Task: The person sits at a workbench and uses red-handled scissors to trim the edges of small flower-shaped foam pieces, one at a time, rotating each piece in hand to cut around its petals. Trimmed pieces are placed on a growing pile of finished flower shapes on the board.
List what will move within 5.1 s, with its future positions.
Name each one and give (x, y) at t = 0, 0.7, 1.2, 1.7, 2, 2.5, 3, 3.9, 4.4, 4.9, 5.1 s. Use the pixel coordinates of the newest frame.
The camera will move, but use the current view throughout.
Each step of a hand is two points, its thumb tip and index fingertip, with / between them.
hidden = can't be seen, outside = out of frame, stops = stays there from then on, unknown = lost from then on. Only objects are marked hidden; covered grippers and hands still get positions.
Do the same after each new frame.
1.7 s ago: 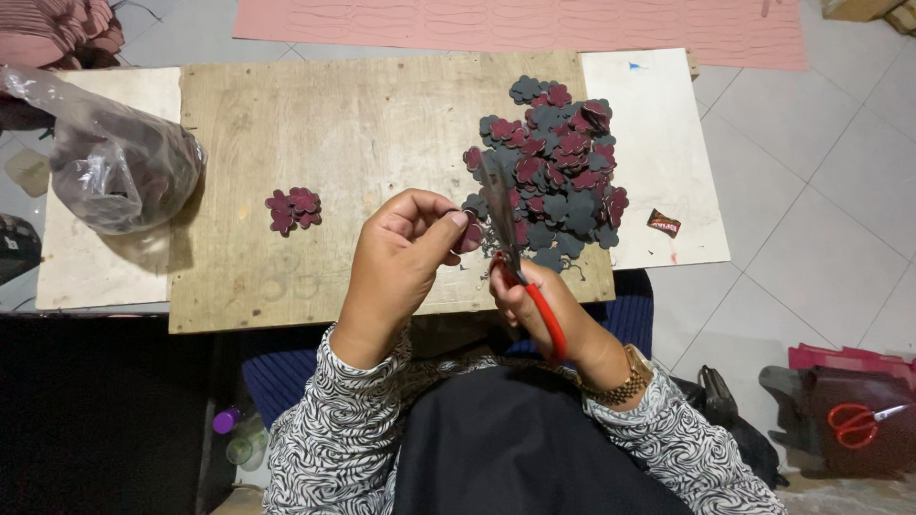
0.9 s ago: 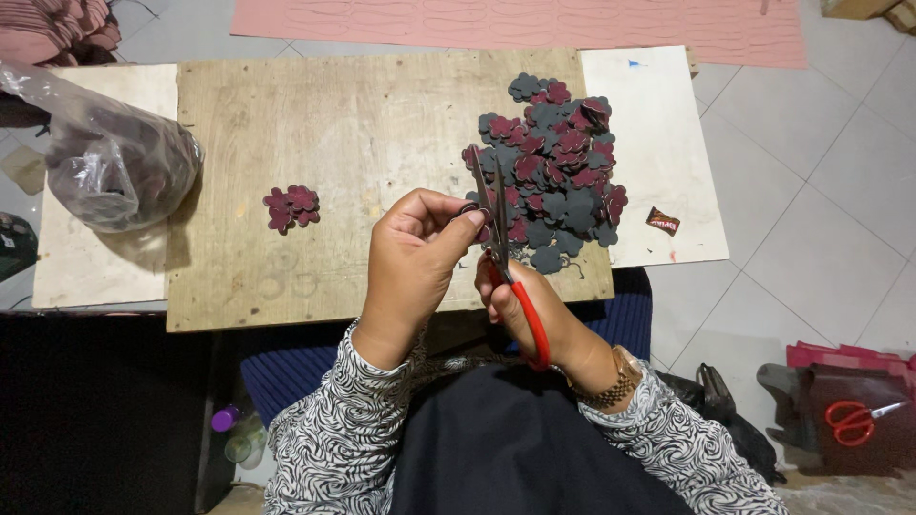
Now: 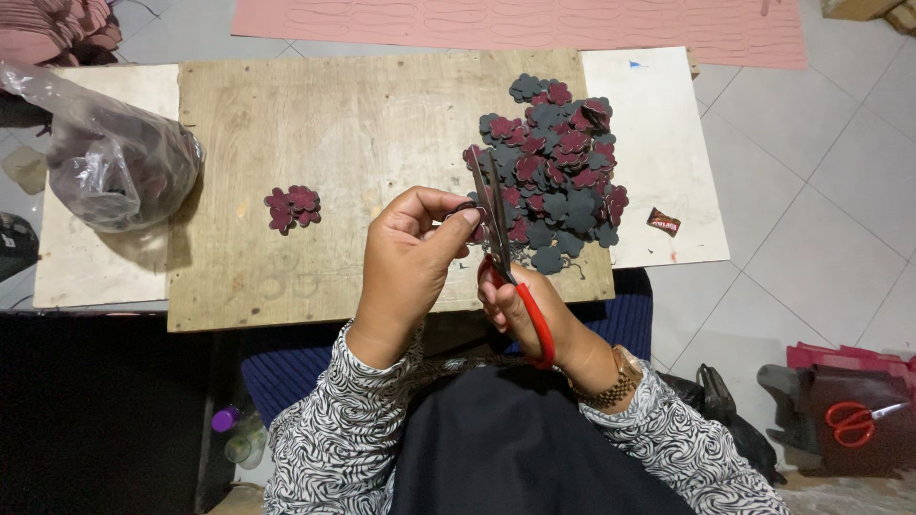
maroon and gray foam flower: (471, 220) (468, 211) (477, 214) (482, 214) (481, 215) (494, 230) (492, 237) (495, 240) (490, 234) (478, 231) (472, 229)
left hand: (470, 213)/(469, 208) (462, 214)/(469, 194) (469, 223)/(452, 187) (479, 224)/(456, 190) (476, 216)/(471, 206) (487, 235)/(484, 232) (490, 236)/(489, 238) (492, 235)/(486, 246) (486, 233)/(483, 234) (473, 227)/(471, 225) (469, 224)/(467, 223)
right hand: (509, 293)/(490, 303) (500, 309)/(478, 294) (502, 311)/(478, 297) (510, 302)/(487, 297) (508, 303)/(489, 301) (525, 314)/(494, 308) (528, 313)/(497, 308) (517, 304)/(494, 302) (513, 298)/(499, 304) stops

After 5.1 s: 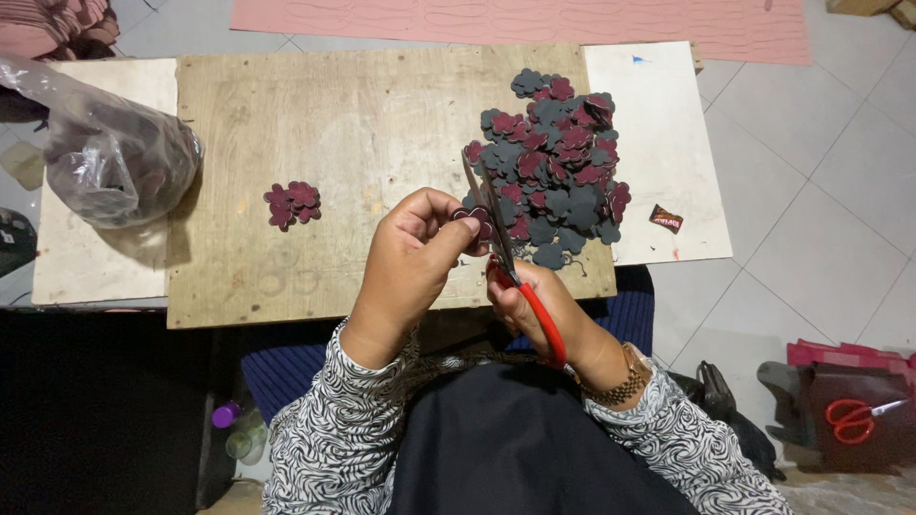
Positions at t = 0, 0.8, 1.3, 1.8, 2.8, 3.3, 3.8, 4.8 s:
maroon and gray foam flower: (474, 226) (458, 213) (464, 211) (467, 216) (484, 213) (478, 211) (475, 213) (496, 233)
left hand: (470, 221)/(468, 220) (462, 213)/(463, 209) (462, 217)/(467, 206) (468, 221)/(467, 205) (480, 225)/(455, 200) (476, 224)/(451, 199) (470, 216)/(456, 195) (489, 229)/(489, 224)
right hand: (509, 295)/(503, 306) (501, 283)/(500, 301) (497, 313)/(484, 296) (493, 318)/(479, 297) (508, 310)/(485, 302) (512, 307)/(493, 307) (508, 305)/(496, 309) (527, 311)/(491, 304)

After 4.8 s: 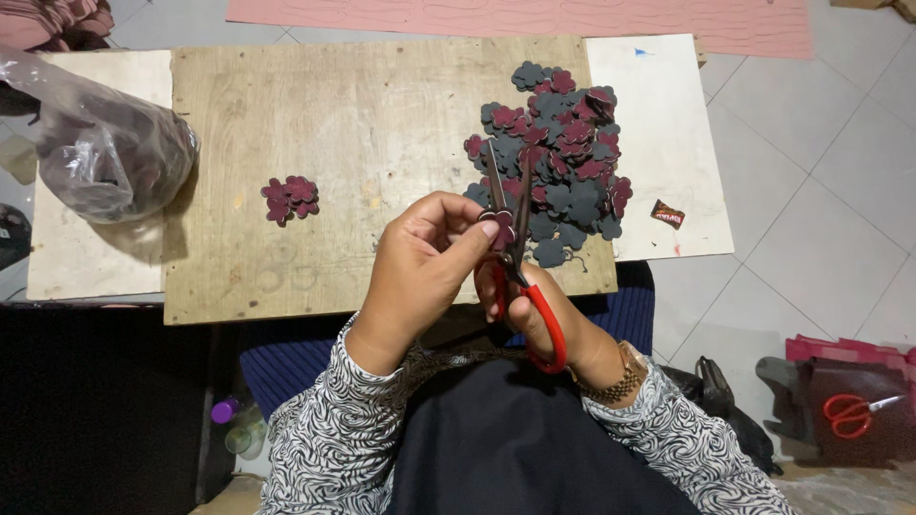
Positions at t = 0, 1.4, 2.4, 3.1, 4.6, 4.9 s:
maroon and gray foam flower: (497, 229) (491, 231) (465, 217) (476, 217) (472, 211) (465, 217)
left hand: (489, 224)/(490, 219) (482, 226)/(480, 225) (466, 215)/(468, 205) (478, 217)/(473, 207) (472, 221)/(449, 188) (465, 224)/(442, 191)
right hand: (528, 308)/(491, 300) (519, 302)/(497, 300) (512, 284)/(501, 294) (506, 310)/(488, 295) (517, 306)/(504, 309) (511, 306)/(508, 312)

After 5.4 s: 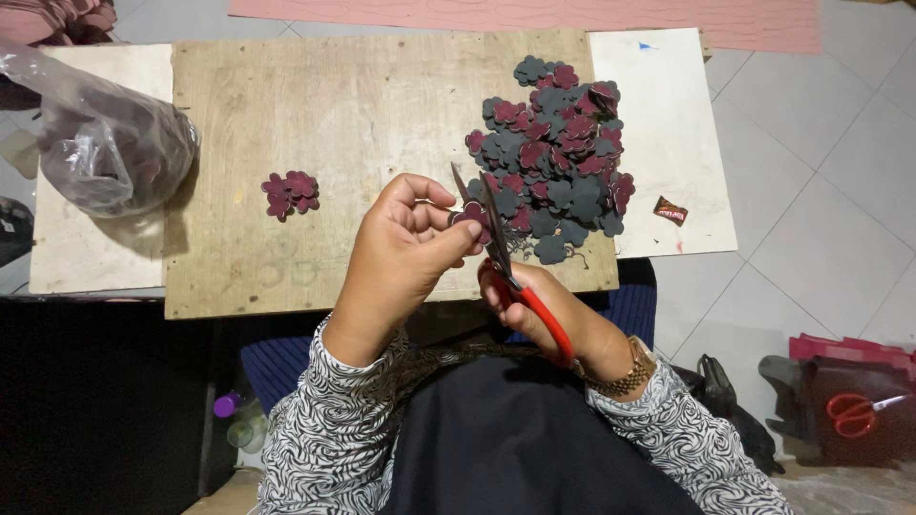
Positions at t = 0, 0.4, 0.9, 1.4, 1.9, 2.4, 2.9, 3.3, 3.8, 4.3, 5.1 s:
maroon and gray foam flower: (469, 222) (472, 218) (486, 235) (489, 237) (498, 243) (503, 244) (504, 236) (497, 231) stops
left hand: (469, 222)/(453, 202) (472, 220)/(458, 205) (484, 232)/(478, 225) (490, 237)/(481, 229) (498, 239)/(491, 236) (497, 238)/(494, 244) (496, 229)/(493, 239) (490, 223)/(489, 227) (481, 219)/(484, 217) stops
right hand: (515, 313)/(498, 305) (517, 307)/(504, 305) (521, 313)/(484, 304) (525, 320)/(492, 304) (534, 322)/(488, 303) (530, 316)/(492, 298) (527, 302)/(497, 298) (525, 296)/(500, 296) (530, 299)/(496, 292) (523, 295)/(495, 291) (518, 289)/(501, 297)

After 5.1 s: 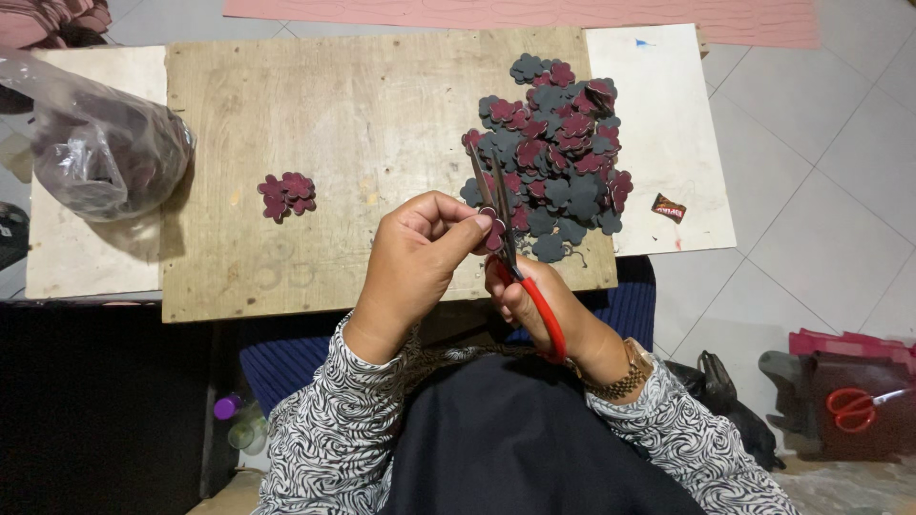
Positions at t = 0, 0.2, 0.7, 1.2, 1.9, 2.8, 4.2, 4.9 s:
red-handled scissors: (512, 263) (512, 265) (527, 228) (544, 227) (547, 219) (563, 212) stops
maroon and gray foam flower: (488, 227) (484, 227) (469, 201) (474, 195) (462, 160) (441, 166) (286, 196) (286, 196)
left hand: (481, 222)/(480, 222) (478, 220)/(480, 220) (469, 212)/(462, 181) (452, 204)/(467, 180) (443, 170)/(434, 127) (442, 180)/(419, 124) (484, 190)/(470, 174) (466, 198)/(461, 171)
right hand: (516, 289)/(499, 296) (509, 288)/(500, 299) (539, 248)/(512, 268) (553, 238)/(522, 259) (546, 224)/(522, 246) (554, 217)/(532, 239) stops

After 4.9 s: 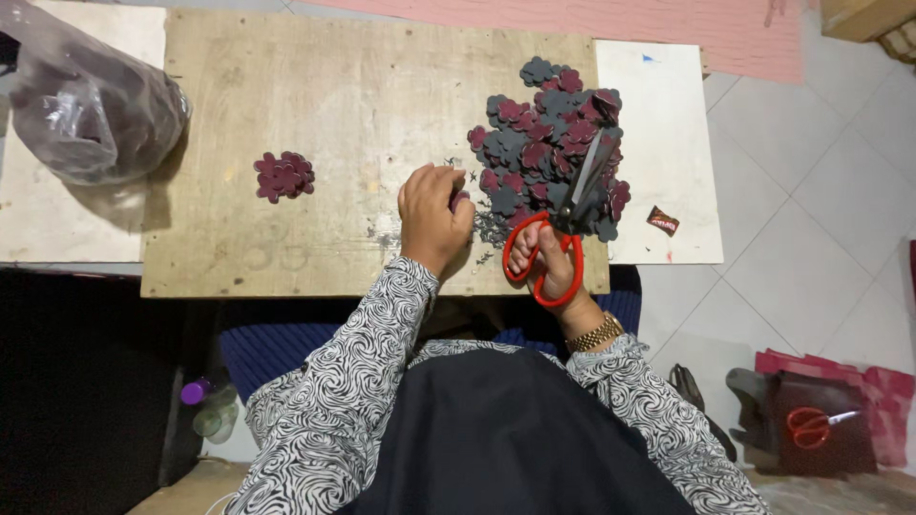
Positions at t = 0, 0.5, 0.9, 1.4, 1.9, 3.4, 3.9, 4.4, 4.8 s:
red-handled scissors: (563, 220) (565, 220) (564, 220) (526, 251) (521, 270) (519, 267) (519, 265) (520, 267) (518, 272)
maroon and gray foam flower: (459, 200) (456, 206) (458, 198) (478, 176) (517, 206) (508, 201) (507, 200) (502, 200) (494, 202)
left hand: (465, 196)/(462, 170) (445, 186)/(461, 194) (462, 203)/(453, 196) (462, 189)/(460, 176) (499, 216)/(491, 205) (501, 221)/(483, 203) (503, 219)/(484, 205) (497, 219)/(477, 194) (492, 219)/(471, 188)
right hand: (548, 219)/(530, 238) (548, 219)/(531, 236) (548, 220)/(532, 238) (514, 288)/(494, 275) (501, 321)/(474, 257) (506, 307)/(476, 239) (509, 300)/(475, 254) (519, 300)/(497, 292) (524, 306)/(500, 301)

